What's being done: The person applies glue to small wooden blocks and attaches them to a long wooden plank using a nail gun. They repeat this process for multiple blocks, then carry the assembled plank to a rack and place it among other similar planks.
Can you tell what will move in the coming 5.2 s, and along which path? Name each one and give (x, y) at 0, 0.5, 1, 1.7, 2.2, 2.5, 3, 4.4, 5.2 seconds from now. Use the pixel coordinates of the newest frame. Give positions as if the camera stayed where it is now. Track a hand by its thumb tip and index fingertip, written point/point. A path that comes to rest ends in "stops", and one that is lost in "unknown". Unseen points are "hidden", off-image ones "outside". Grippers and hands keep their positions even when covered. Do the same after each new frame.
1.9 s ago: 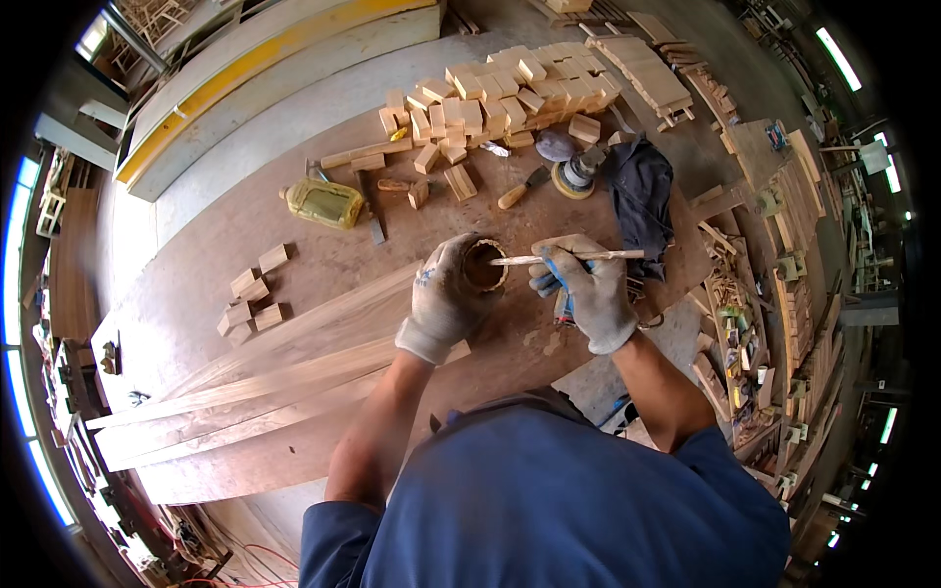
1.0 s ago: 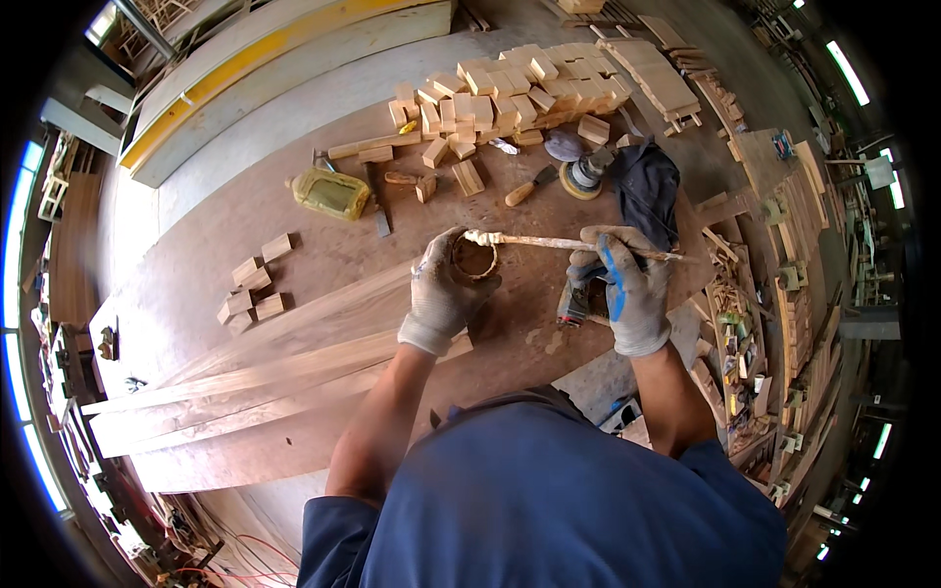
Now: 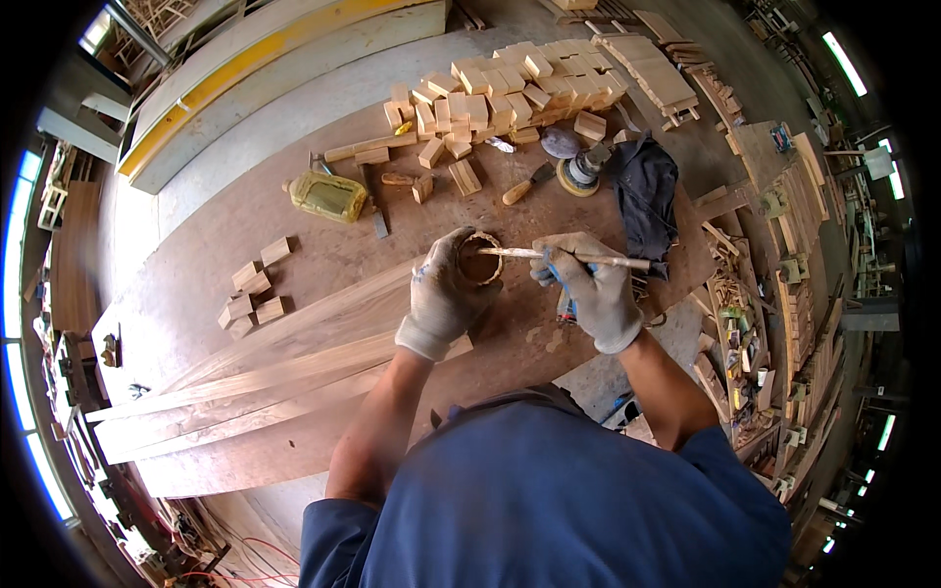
thin wooden glue stick: (563, 256) (543, 294) (562, 267) (569, 272) (558, 280) (546, 295) (577, 274) (568, 255) (534, 317)
left hand: (497, 277)/(474, 234) (499, 274)/(473, 232) (496, 281)/(473, 234) (497, 276)/(468, 236) (496, 277)/(475, 236) (506, 273)/(476, 232) (494, 269)/(461, 232) (487, 268)/(455, 232) (483, 275)/(463, 239)
right hand: (554, 252)/(540, 251) (525, 284)/(521, 271) (561, 265)/(547, 260) (565, 268)/(554, 264) (544, 276)/(536, 268) (537, 302)/(537, 286) (590, 280)/(577, 266) (601, 250)/(582, 246) (515, 305)/(514, 295)

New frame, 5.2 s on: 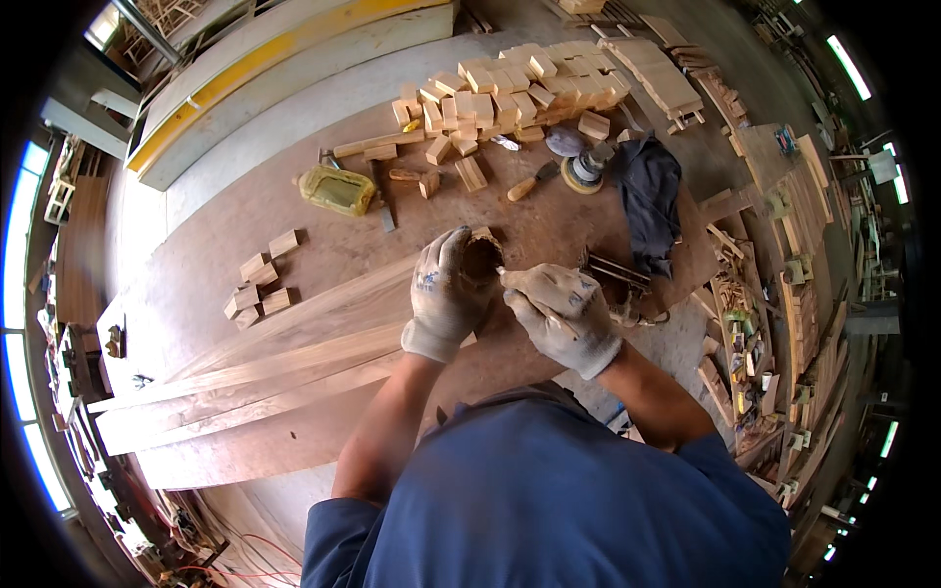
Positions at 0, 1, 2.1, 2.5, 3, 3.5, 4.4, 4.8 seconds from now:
small round glue cup: (482, 259) (489, 262) (476, 271) (483, 274) (476, 272) (474, 257) (520, 230) (520, 230)
thin wooden glue stick: (537, 304) (535, 290) (518, 275) (531, 267) (551, 255) (548, 243) (560, 227) (560, 231)
left hand: (487, 267)/(468, 230) (494, 269)/(478, 234) (482, 283)/(473, 244) (484, 278)/(478, 248) (484, 272)/(470, 241) (486, 267)/(467, 231) (481, 257)/(475, 219) (470, 282)/(468, 276)
right hand: (518, 292)/(517, 282) (518, 281)/(515, 275) (498, 281)/(495, 274) (500, 291)/(497, 286) (536, 259)/(530, 256) (537, 244)/(531, 240) (550, 226)/(546, 225) (543, 294)/(557, 298)

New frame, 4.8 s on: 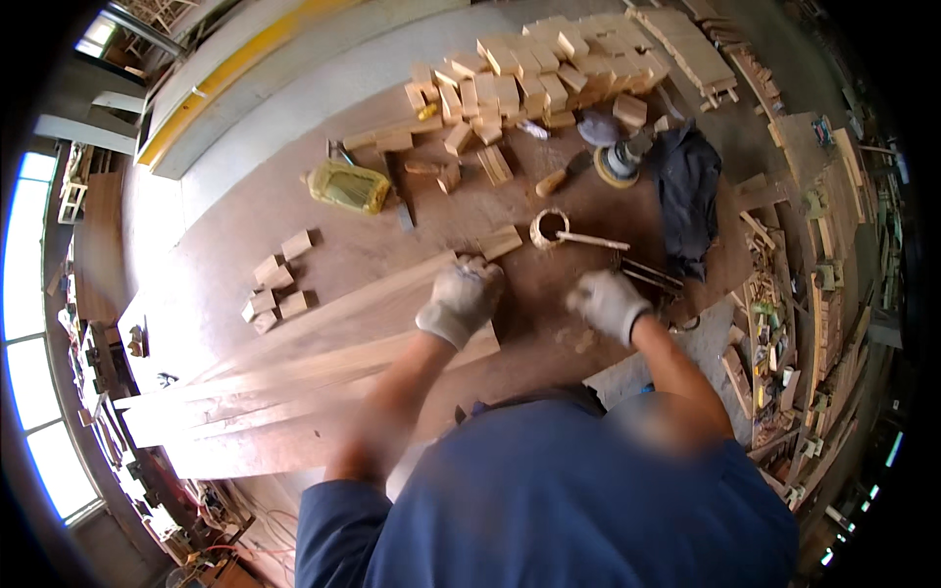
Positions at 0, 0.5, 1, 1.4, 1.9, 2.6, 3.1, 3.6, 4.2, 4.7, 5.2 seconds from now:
left hand: (492, 285)/(490, 279) (519, 356)/(516, 349) (521, 365)/(522, 356) (537, 337)/(534, 329) (543, 333)/(538, 319) (517, 322)/(515, 309) (462, 412)/(448, 421) (447, 453)/(451, 462) (458, 473)/(456, 470) (429, 512)/(428, 509) (433, 503)/(428, 498)
right hand: (568, 300)/(583, 303) (472, 381)/(477, 367) (480, 386)/(490, 371) (521, 343)/(531, 340) (518, 354)/(524, 347) (474, 400)/(483, 399) (487, 424)/(493, 409) (504, 424)/(504, 404) (492, 458)/(488, 438) (419, 519)/(417, 501) (427, 501)/(432, 483)

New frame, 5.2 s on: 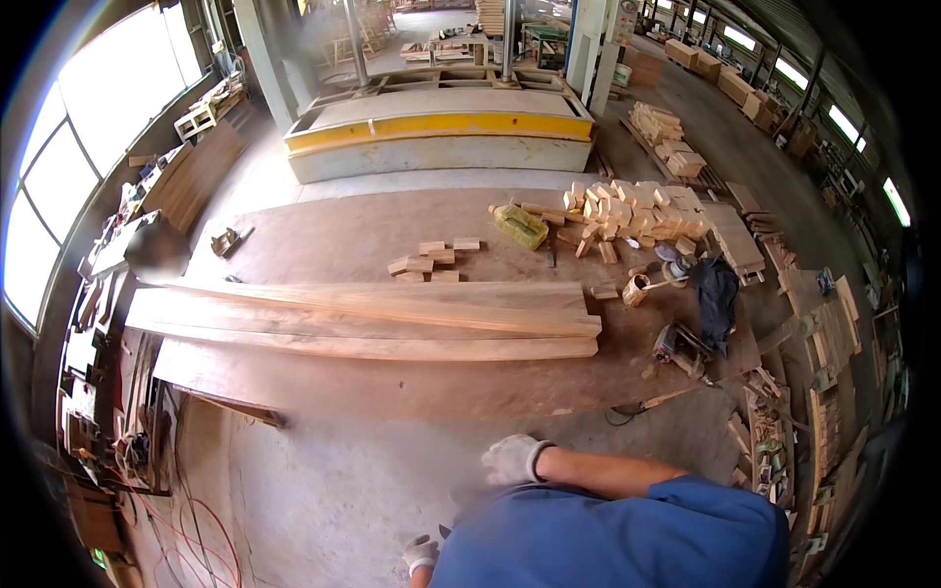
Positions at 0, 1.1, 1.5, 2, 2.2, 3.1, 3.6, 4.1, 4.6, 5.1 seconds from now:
left hand: (433, 543)/(427, 539) (481, 395)/(477, 410) (500, 394)/(492, 414) (507, 359)/(513, 367) (484, 312)/(525, 320) (509, 295)/(572, 303) (534, 309)/(562, 300) (544, 332)/(551, 304) (545, 329)/(560, 304) (554, 335)/(559, 303)
right hand: (488, 481)/(493, 469) (538, 425)/(547, 418) (537, 426)/(548, 422) (525, 386)/(530, 385) (546, 349)/(548, 348) (581, 333)/(588, 333) (573, 322)/(581, 323) (553, 326)/(558, 329) (553, 332)/(551, 336) (568, 339)/(565, 343)

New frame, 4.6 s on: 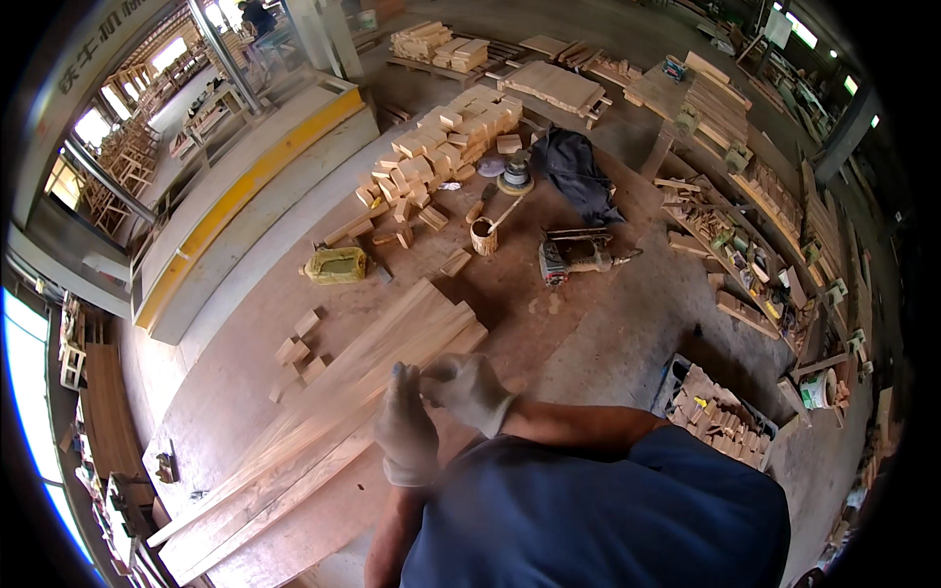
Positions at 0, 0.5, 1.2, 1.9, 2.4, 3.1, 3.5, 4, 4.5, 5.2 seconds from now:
left hand: (409, 390)/(400, 363) (422, 388)/(400, 359) (442, 391)/(418, 361) (445, 396)/(421, 367) stops
right hand: (420, 383)/(423, 383) (430, 399)/(433, 401) (446, 381)/(444, 376) (448, 377)/(450, 372) (454, 387)/(458, 381) (471, 357)/(471, 349) (455, 387)/(455, 376) (460, 398)/(461, 387) (448, 373)/(453, 363) (455, 387)/(455, 379)

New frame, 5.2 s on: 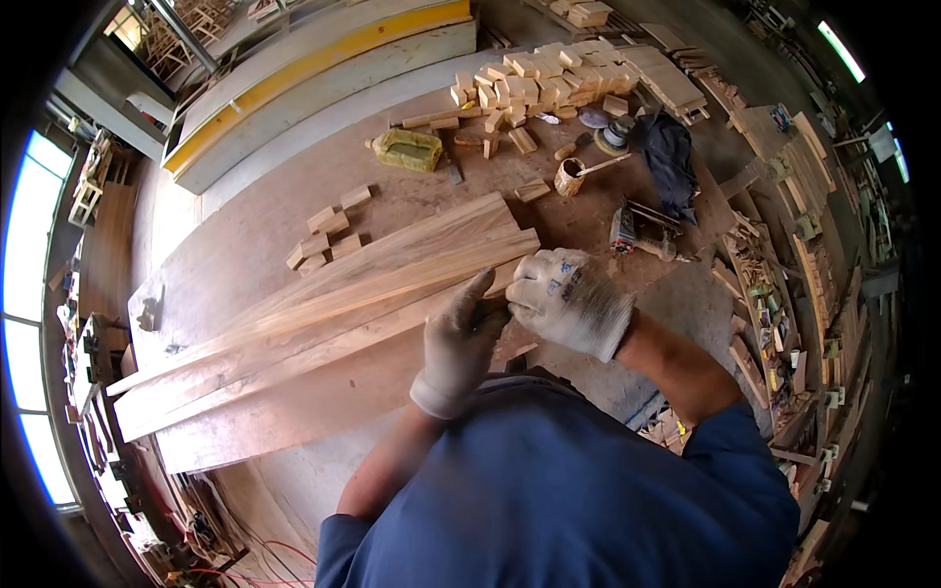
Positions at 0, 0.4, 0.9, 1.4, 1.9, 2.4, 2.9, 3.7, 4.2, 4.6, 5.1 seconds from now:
left hand: (501, 315)/(487, 276) (497, 320)/(493, 279) (502, 323)/(489, 280) (499, 327)/(499, 287) (500, 329)/(506, 295) (503, 325)/(491, 282) (505, 332)/(508, 290) (552, 316)/(549, 276) (497, 298)/(506, 257) (494, 292)/(492, 254) (539, 256)/(519, 230)
right hand: (518, 307)/(522, 298) (517, 306)/(521, 299) (547, 305)/(549, 295) (517, 326)/(520, 314) (519, 322)/(524, 310) (536, 319)/(538, 304) (517, 327)/(520, 316) (582, 317)/(584, 316) (547, 292)/(547, 296) (521, 286)/(528, 291) (560, 247)/(565, 246)

